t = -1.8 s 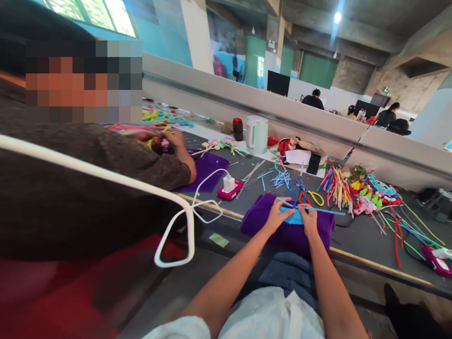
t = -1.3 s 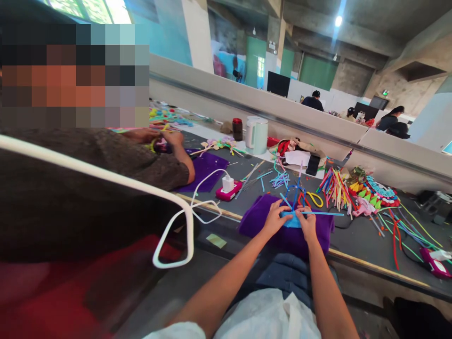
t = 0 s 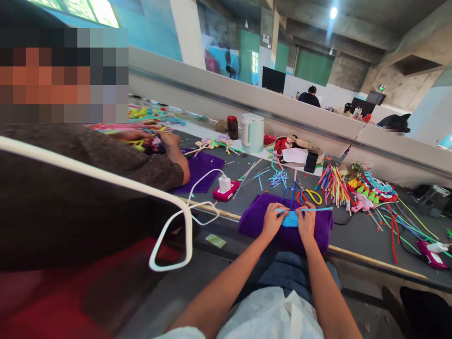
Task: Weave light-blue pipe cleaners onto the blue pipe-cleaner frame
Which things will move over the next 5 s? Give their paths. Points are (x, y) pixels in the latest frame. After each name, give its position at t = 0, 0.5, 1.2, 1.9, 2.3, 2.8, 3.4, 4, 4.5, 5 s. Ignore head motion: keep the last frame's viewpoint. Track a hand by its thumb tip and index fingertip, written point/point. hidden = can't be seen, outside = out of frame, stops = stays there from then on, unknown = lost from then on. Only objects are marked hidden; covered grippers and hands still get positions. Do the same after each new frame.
light-blue pipe cleaner: (304, 210) (301, 209) (302, 209) (302, 210) (302, 210) (301, 211) (300, 211) (297, 212) (280, 213) (282, 212)
right hand: (299, 209)/(297, 211) (295, 212)/(292, 213) (297, 212)/(294, 211) (298, 212)/(295, 214) (297, 212)/(294, 214) (295, 213)/(293, 214) stops

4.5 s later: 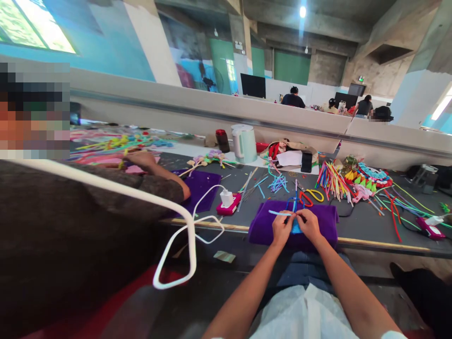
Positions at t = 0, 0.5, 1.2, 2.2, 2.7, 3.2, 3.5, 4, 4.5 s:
blue pipe-cleaner frame with light-blue weaving: (296, 220) (296, 220) (296, 217) (298, 206) stops
light-blue pipe cleaner: (286, 215) (288, 213) (284, 214) (285, 207) (280, 209) (277, 209) (276, 210) stops
left hand: (294, 216)/(295, 217) (293, 216)/(295, 217) (282, 212)/(285, 211) (286, 204)/(278, 204) (294, 206)/(292, 205) (294, 206)/(289, 205) (294, 207)/(288, 208) (295, 209)/(293, 210) (294, 207)/(289, 208)
right hand: (299, 216)/(295, 214) (298, 213)/(297, 213) (311, 214)/(309, 213) (316, 204)/(316, 205) (315, 205)/(315, 205) (314, 204)/(315, 203) (307, 204)/(307, 202) (301, 207)/(307, 204) (310, 205)/(312, 203)

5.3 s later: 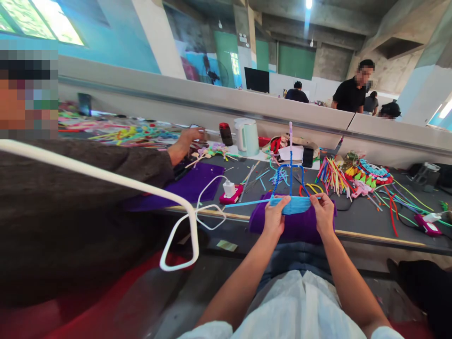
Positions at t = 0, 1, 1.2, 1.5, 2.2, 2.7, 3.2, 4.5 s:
blue pipe-cleaner frame with light-blue weaving: (294, 196) (299, 194) (300, 194) (303, 194) (305, 193) (306, 194) (301, 197) (297, 198)
light-blue pipe cleaner: (273, 201) (280, 197) (282, 196) (284, 197) (285, 196) (286, 197) (281, 204) (274, 202)
left hand: (291, 198)/(284, 199) (280, 195)/(285, 196) (281, 196)/(285, 195) (282, 196)/(287, 195) (283, 196)/(287, 196) (282, 196)/(286, 196) (298, 203)/(295, 202) (296, 201)/(291, 202)
right hand: (312, 196)/(313, 198) (322, 196)/(323, 197) (324, 195)/(325, 198) (327, 195)/(328, 198) (331, 197)/(332, 200) (332, 200)/(333, 202) (327, 204)/(327, 206) (322, 205)/(321, 207)

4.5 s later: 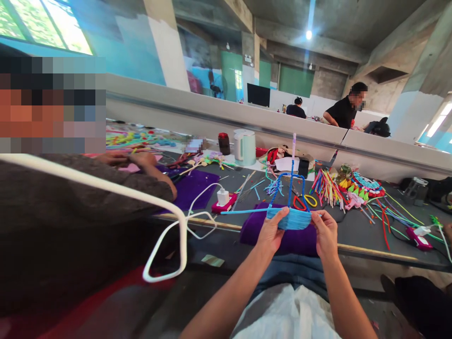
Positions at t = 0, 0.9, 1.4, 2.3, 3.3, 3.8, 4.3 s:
blue pipe-cleaner frame with light-blue weaving: (290, 206) (291, 205) (293, 207) (296, 206) (298, 207) (304, 206) (305, 207)
light-blue pipe cleaner: (268, 210) (268, 208) (270, 208) (272, 210) (271, 210) (282, 207) (286, 207)
left hand: (290, 210)/(285, 210) (289, 209)/(284, 209) (291, 209)/(286, 209) (296, 210)/(291, 210) (298, 210)/(294, 209) (284, 205)/(286, 205) (286, 206)/(287, 206)
right hand: (314, 214)/(314, 216) (316, 213)/(316, 217) (318, 213)/(319, 218) (319, 213)/(317, 215) (317, 213)/(317, 213) (323, 211)/(323, 212) (324, 212)/(324, 212)

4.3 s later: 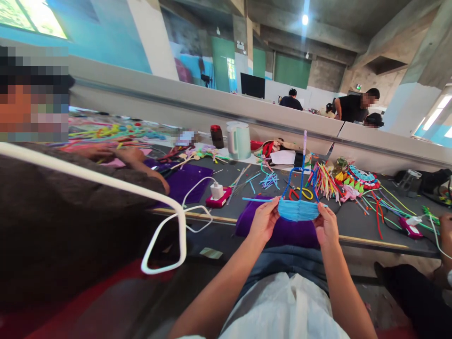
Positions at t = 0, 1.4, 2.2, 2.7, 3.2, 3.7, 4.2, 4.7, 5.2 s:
blue pipe-cleaner frame with light-blue weaving: (299, 200) (292, 207) (298, 210) (298, 211) (298, 207) (296, 209) (295, 186) (295, 168) (292, 169)
light-blue pipe cleaner: (280, 201) (270, 207) (280, 211) (281, 211) (282, 205) (278, 213) (279, 189) (282, 170) (279, 172)
left hand: (280, 199)/(281, 199) (291, 208)/(287, 208) (286, 208)/(285, 209) (284, 208)/(284, 209) (281, 203)/(286, 205) (294, 210)/(293, 207) (294, 188)/(292, 186) (296, 171)/(295, 171) (293, 171)/(292, 172)
right hand: (319, 205)/(319, 205) (314, 210)/(311, 213) (316, 211)/(314, 212) (316, 211)/(315, 214) (316, 210)/(315, 211) (315, 208)/(312, 210) (310, 187)/(310, 190) (309, 169)/(307, 172) (306, 172)/(305, 176)

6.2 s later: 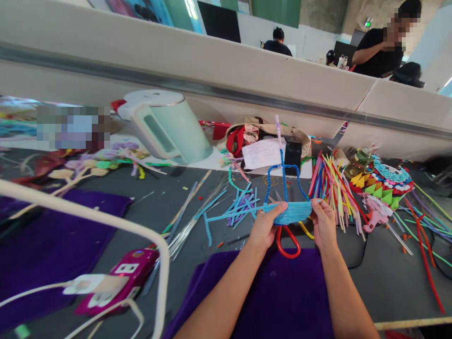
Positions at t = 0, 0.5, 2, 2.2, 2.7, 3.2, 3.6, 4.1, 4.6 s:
blue pipe-cleaner frame with light-blue weaving: (287, 201) (288, 202) (295, 205) (297, 205) (300, 206) (293, 205) (290, 205) stops
light-blue pipe cleaner: (259, 209) (254, 213) (256, 213) (258, 213) (261, 218) (256, 210) stops
left hand: (288, 205)/(284, 205) (288, 210)/(284, 209) (292, 212)/(289, 213) (292, 212)/(289, 213) (293, 214)/(292, 215) (290, 210)/(286, 211) (289, 210)/(286, 209) stops
right hand: (313, 202)/(313, 205) (312, 204)/(311, 204) (310, 212)/(311, 211) (310, 212)/(309, 210) (308, 214)/(308, 211) (308, 215)/(308, 210) (309, 214)/(308, 200) (309, 214)/(299, 209) (307, 214)/(305, 215)

